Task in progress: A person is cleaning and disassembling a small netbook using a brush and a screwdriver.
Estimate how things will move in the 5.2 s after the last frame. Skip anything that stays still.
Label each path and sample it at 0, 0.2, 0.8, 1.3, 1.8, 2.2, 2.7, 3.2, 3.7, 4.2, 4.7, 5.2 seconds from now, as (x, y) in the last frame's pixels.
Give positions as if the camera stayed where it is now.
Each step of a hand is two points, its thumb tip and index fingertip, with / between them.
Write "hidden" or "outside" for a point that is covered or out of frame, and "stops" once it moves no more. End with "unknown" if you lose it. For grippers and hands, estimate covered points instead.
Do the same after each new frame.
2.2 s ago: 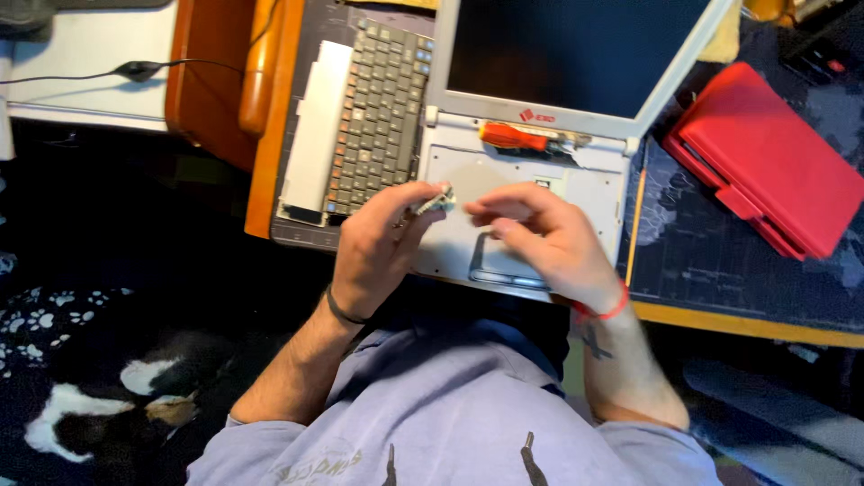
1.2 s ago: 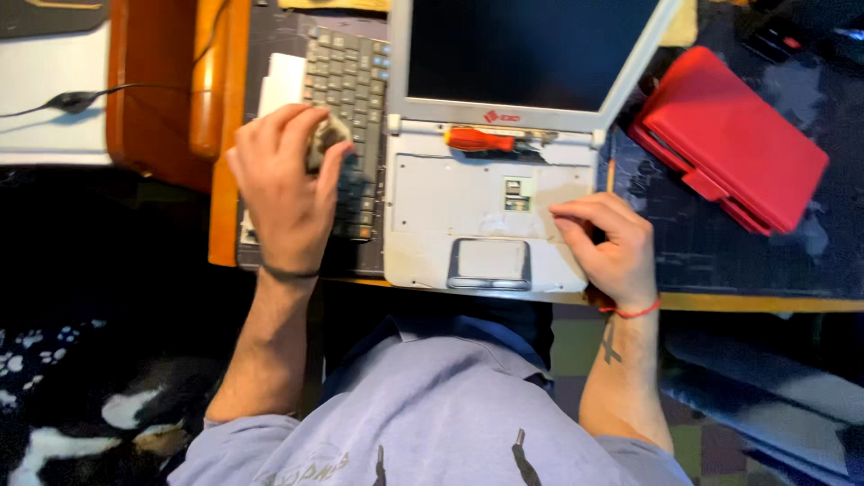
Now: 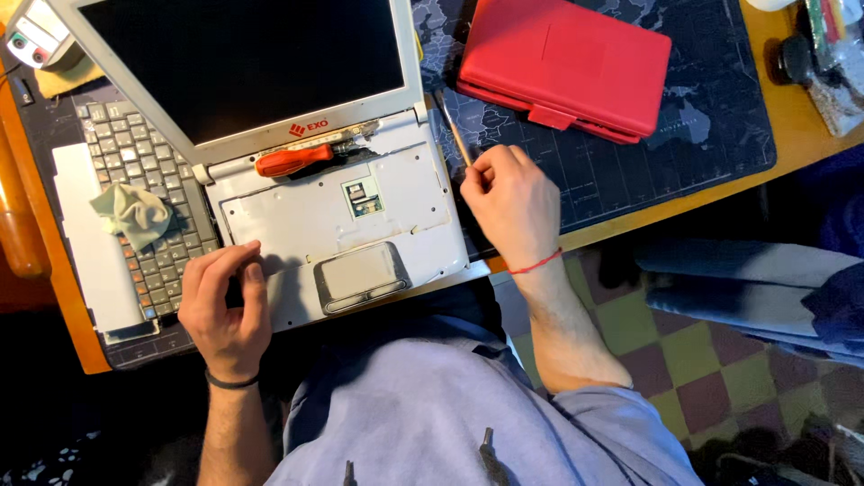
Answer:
thin wooden paintbrush: (466, 159) (483, 142) (428, 103) (412, 106) (409, 118) (408, 118) (406, 129) (411, 121) stops
left hand: (253, 261)/(252, 246) (246, 259)/(246, 243) (227, 259)/(233, 243) (225, 260)/(232, 247) stops
right hand: (471, 173)/(481, 172) (490, 161)/(495, 152) (415, 125)/(397, 128) (389, 126)/(390, 143) (388, 137)/(385, 155) (387, 141)/(381, 157) (381, 152)/(379, 166) (390, 139)/(390, 155) (395, 141)/(393, 152) (392, 137)/(391, 152) (388, 140)/(384, 151) (393, 142)/(397, 157)

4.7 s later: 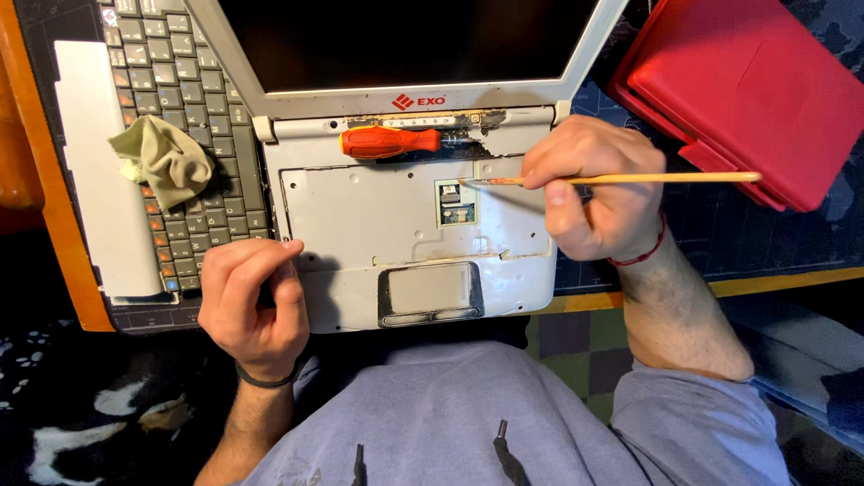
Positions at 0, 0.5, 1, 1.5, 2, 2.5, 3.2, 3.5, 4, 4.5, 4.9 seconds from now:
thin wooden paintbrush: (601, 180) (613, 183) (613, 184) (612, 183) (617, 152) (599, 163) (609, 161) (620, 161) (601, 168) (598, 174) (601, 191)
right hand: (541, 177)/(524, 182) (551, 185)/(537, 194) (546, 184)/(534, 193) (548, 182)/(536, 194) (558, 157)/(539, 178) (544, 160)/(530, 177) (548, 162)/(533, 184) (560, 162)/(538, 174) (547, 168)/(531, 185) (548, 168)/(532, 185) (539, 190)/(528, 208)

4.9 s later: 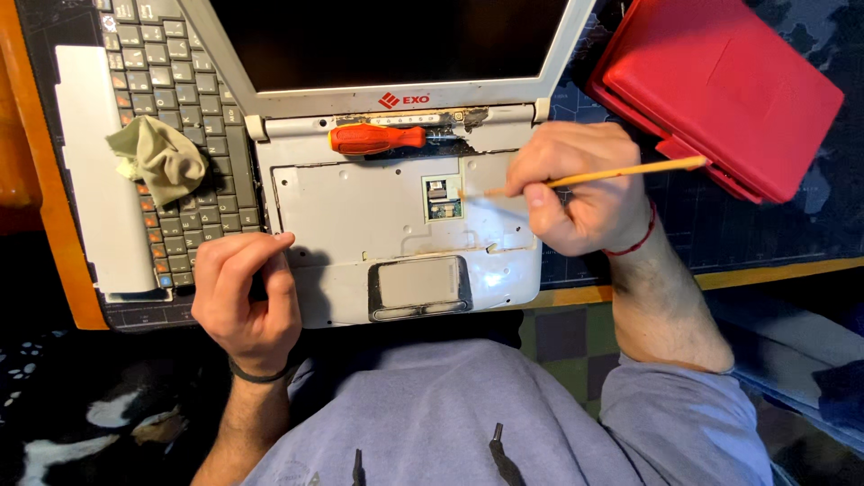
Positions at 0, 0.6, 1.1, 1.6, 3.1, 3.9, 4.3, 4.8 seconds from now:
thin wooden paintbrush: (578, 178) (566, 190) (564, 199) (534, 208) (550, 195) (578, 173) (585, 168) (554, 197)
right hand: (519, 180)/(510, 198) (514, 195)/(503, 217) (507, 207)/(489, 223) (487, 212)/(474, 230) (501, 207)/(499, 230) (524, 185)/(521, 204) (533, 169)/(527, 193) (501, 199)/(493, 216)

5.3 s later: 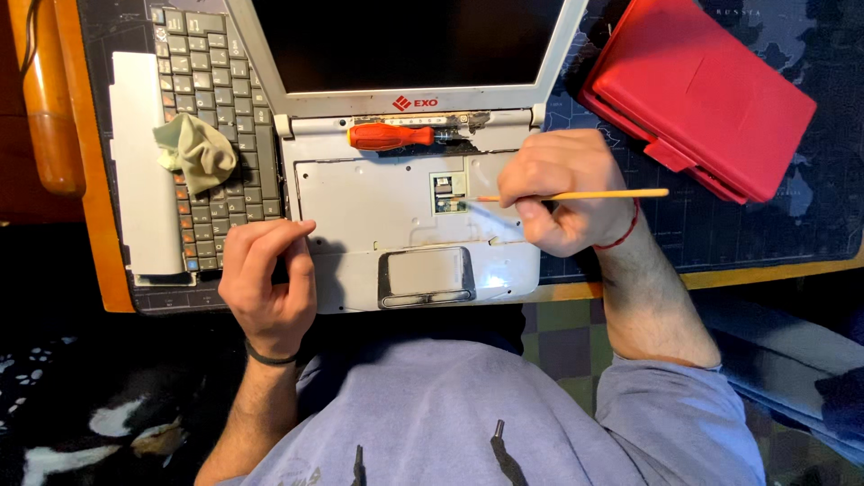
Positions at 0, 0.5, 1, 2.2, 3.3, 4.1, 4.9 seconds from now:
thin wooden paintbrush: (556, 196) (548, 198) (571, 192) (538, 182) (623, 164) (580, 188) hidden
left hand: (297, 233)/(311, 224) (296, 233)/(309, 224) (295, 233)/(310, 224) (296, 237)/(311, 230) (288, 245)/(306, 232) (290, 231)/(305, 226) (284, 240)/(291, 231)
right hand: (511, 198)/(502, 211) (503, 197)/(496, 211) (520, 193)/(511, 208) (500, 195)/(490, 213) (597, 155)/(578, 139) (566, 195)/(557, 173) (432, 149)/(421, 138)

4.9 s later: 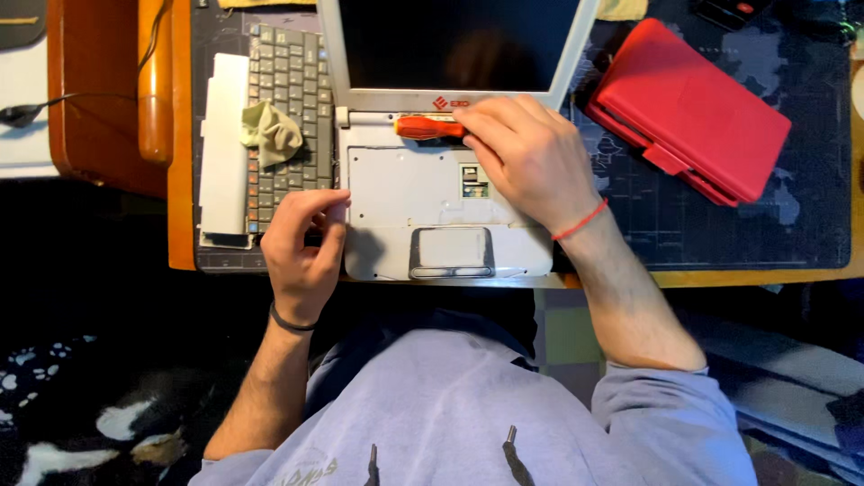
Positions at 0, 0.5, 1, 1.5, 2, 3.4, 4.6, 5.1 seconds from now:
red and yellow screwdriver: (443, 128) (439, 125) (417, 118) (386, 126) (373, 138) (354, 145) (356, 139) (356, 132)
left hand: (338, 202)/(346, 193) (326, 218)/(332, 209) (344, 215)/(345, 209) (351, 209)/(348, 207) stops
right hand: (468, 131)/(459, 122) (430, 129)/(423, 106) (404, 122)/(412, 55) (378, 123)/(365, 79) (369, 129)/(350, 94) (350, 127)/(323, 106) (342, 138)/(331, 129) (356, 128)/(331, 124)

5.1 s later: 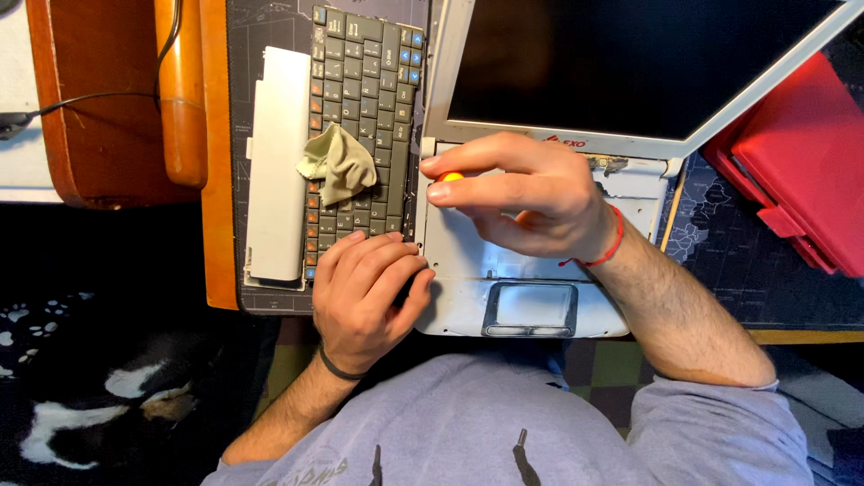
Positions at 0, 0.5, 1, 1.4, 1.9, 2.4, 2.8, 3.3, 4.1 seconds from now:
red and yellow screwdriver: (448, 181) (448, 200) (444, 208) (445, 205) (449, 193) (451, 177) (452, 176) (450, 201) (446, 203)
right hand: (463, 197)/(439, 198) (472, 195)/(439, 185) (447, 237)/(435, 196) (458, 216)/(438, 193) (449, 215)/(448, 210) (465, 197)/(444, 192) stops

